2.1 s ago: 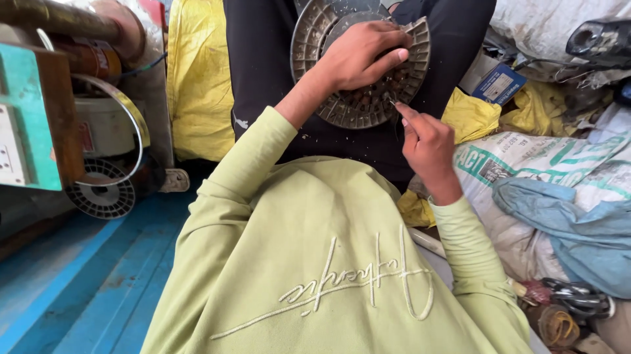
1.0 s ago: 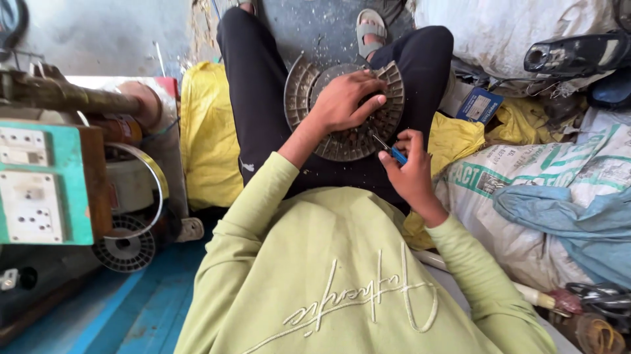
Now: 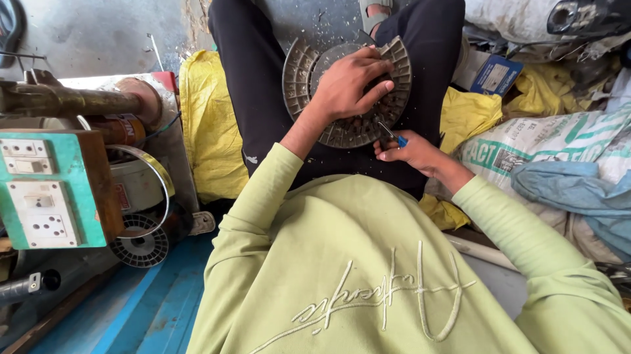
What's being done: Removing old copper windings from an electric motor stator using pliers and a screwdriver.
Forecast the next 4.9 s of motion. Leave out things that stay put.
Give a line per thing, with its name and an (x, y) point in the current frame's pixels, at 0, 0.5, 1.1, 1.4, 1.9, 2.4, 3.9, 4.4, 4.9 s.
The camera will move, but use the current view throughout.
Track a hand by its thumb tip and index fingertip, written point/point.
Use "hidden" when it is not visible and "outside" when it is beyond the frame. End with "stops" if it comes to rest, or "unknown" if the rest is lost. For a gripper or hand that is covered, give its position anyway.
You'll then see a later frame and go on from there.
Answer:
blue-handled pliers: (393, 138) (388, 138) (386, 140) (383, 140) (390, 141) (392, 132) (384, 147) (390, 136) (385, 140)
right hand: (383, 158)/(376, 146) (369, 144)/(383, 147) (370, 141)/(381, 149) (363, 135)/(380, 153) (383, 142)/(398, 142) (393, 135)/(392, 146) (364, 145)/(382, 160) (387, 137)/(389, 152) (383, 141)/(371, 154)

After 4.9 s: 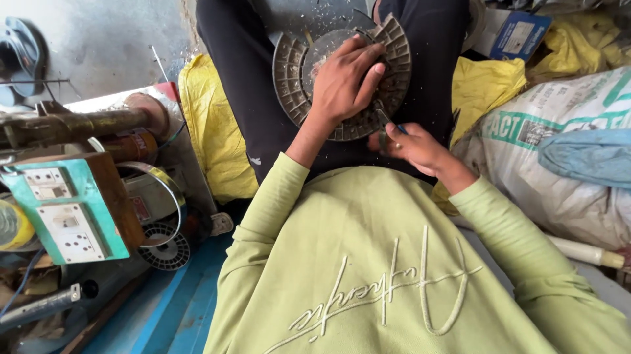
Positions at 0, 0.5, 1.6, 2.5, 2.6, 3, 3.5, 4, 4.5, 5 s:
blue-handled pliers: (389, 124) (383, 118) (387, 122) (381, 115) (382, 116) (383, 114) (383, 109) (385, 112) (395, 119) (392, 127)
motor stator in round ribbed housing: (341, 75) (340, 75) (337, 79) (330, 78) (332, 80) (328, 80) (323, 77) (321, 77) (331, 77) (334, 76)
left hand: (380, 68)/(380, 46) (380, 68)/(378, 47) (368, 60)/(369, 43) (368, 54)/(363, 35) (370, 60)/(367, 38) (367, 56)/(365, 38) (367, 64)/(366, 45) (373, 68)/(368, 43) (381, 69)/(374, 50) (385, 73)/(380, 54)
right hand: (387, 125)/(378, 140) (383, 121)/(385, 146) (392, 126)/(382, 114) (386, 123)/(378, 109) (384, 122)/(377, 109) (377, 116)/(382, 116) (386, 110)/(388, 114) (380, 113)/(385, 109) (393, 137)/(380, 126) (385, 153)/(370, 141)

